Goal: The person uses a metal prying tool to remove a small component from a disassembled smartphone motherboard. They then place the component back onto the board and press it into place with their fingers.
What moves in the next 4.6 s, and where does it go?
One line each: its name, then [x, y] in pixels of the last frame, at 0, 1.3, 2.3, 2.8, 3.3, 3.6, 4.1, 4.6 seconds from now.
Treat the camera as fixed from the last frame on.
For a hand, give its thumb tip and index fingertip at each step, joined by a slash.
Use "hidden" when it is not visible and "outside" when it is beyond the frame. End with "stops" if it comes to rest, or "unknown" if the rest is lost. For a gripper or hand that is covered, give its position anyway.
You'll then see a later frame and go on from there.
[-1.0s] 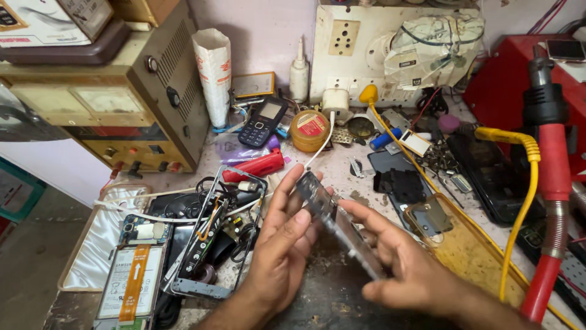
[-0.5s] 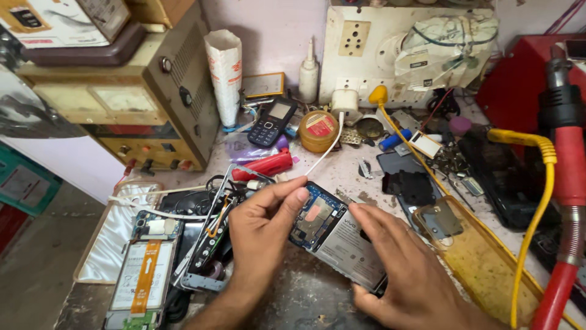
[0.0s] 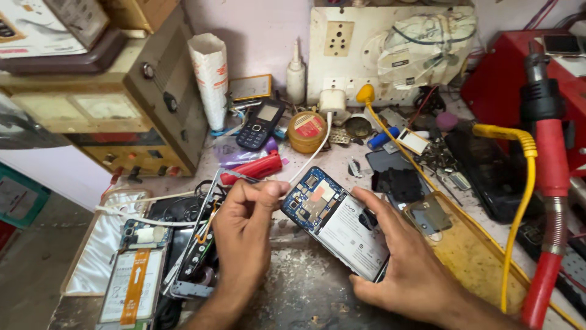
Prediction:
black smartphone with exposed motherboard and battery: [340, 226] [353, 241] [363, 254] [360, 249] stops
left hand: [273, 187]/[277, 199] [273, 209]/[304, 184] [314, 214]/[318, 203] stops
right hand: [354, 278]/[360, 187] [410, 301]/[336, 214] [388, 251]/[330, 231] [386, 237]/[332, 241] [386, 234]/[330, 246] [386, 234]/[331, 242] stops

